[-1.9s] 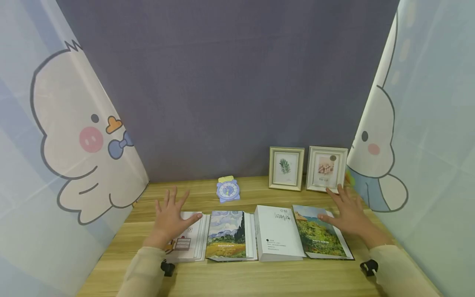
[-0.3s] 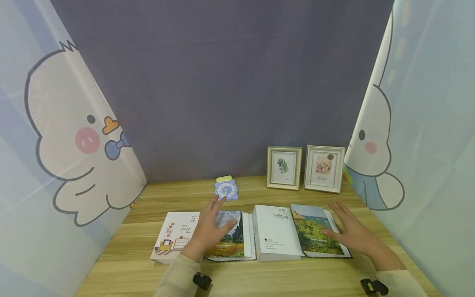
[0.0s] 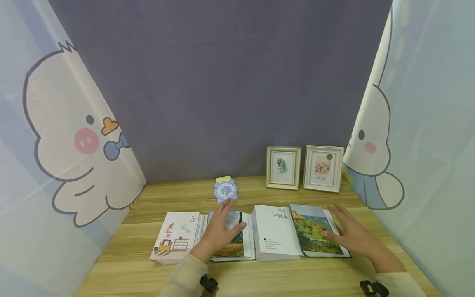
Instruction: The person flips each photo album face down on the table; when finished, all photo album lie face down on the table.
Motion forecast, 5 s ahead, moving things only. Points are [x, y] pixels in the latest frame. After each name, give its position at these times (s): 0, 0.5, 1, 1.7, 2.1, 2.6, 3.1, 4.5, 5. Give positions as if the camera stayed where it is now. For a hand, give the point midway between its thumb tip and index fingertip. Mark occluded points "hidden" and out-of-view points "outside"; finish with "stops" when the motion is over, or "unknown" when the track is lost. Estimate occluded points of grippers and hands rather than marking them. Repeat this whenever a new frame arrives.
green photo album with coastal painting cover: [318, 231] [318, 231] [318, 231] [318, 231] [318, 231] [318, 231] [318, 231] [314, 223] [314, 222]
left hand: [240, 215] [257, 221] [277, 226] [293, 234] [300, 236] [303, 238] [305, 241] [308, 232] [312, 234]
right hand: [328, 224] [329, 228] [327, 232] [327, 237] [327, 238] [327, 238] [327, 238] [323, 229] [325, 227]

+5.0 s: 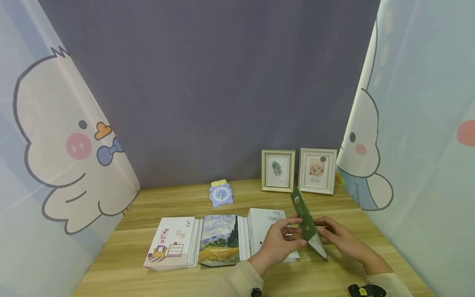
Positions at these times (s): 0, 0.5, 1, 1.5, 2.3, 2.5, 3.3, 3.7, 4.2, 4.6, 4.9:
green photo album with coastal painting cover: [309, 224] [309, 222] [310, 223] [312, 223] [316, 225] [318, 227] [320, 229] [321, 231] stops
left hand: [307, 236] [310, 235] [310, 234] [311, 235] [316, 248] [316, 251] [319, 259] [321, 265] [324, 271] [329, 278] [331, 279]
right hand: [319, 229] [319, 229] [320, 222] [326, 218] [333, 217] [334, 218] [338, 220] [342, 223] [341, 227] [342, 229] [343, 230]

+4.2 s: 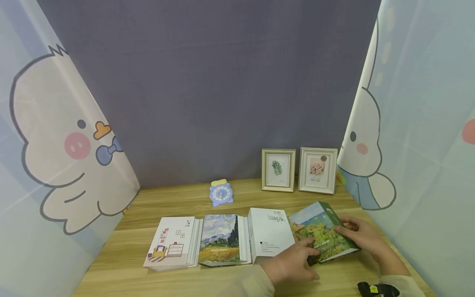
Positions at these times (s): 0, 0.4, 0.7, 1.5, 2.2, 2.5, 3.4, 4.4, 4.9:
left hand: [324, 271] [330, 278] stops
right hand: [342, 226] [343, 229] [344, 230] [346, 234] [346, 235] [346, 235] [337, 224] [302, 224] [289, 227]

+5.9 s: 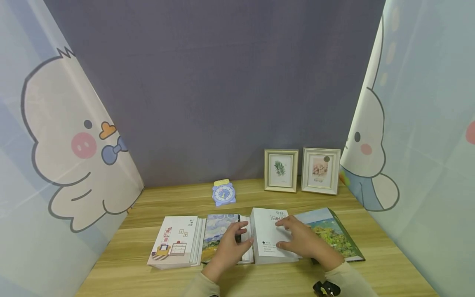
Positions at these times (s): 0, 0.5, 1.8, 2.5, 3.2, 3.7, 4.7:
white photo album with black lettering: [276, 235] [276, 235] [276, 234] [274, 231] [271, 229] [268, 229] [265, 228]
left hand: [251, 236] [253, 241] [257, 248] [257, 243] [254, 238] [252, 234] [250, 233]

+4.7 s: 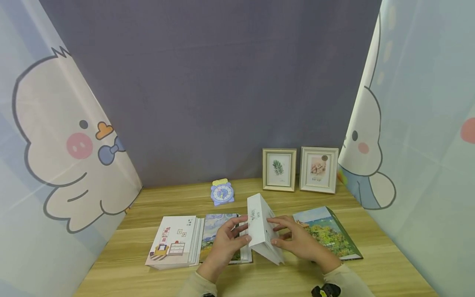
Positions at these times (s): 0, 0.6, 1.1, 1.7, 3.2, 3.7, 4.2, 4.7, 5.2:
left hand: [248, 232] [248, 231] [251, 232] [253, 232] [258, 240] [259, 242] [260, 244] [261, 249] [262, 254]
right hand: [270, 234] [270, 234] [270, 233] [271, 231] [278, 223] [278, 223] [279, 225] stops

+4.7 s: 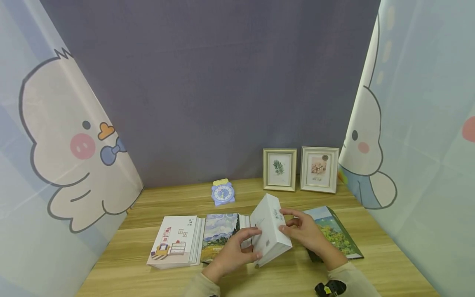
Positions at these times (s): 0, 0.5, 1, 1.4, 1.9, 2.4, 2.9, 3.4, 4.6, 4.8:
left hand: [262, 248] [263, 253] [264, 255] [263, 254] [263, 255] [263, 257] [264, 257] [264, 257] [260, 250] [251, 242]
right hand: [282, 224] [283, 223] [285, 225] [286, 225] [287, 227] [288, 229] [289, 229] [289, 231] [291, 222] [284, 218]

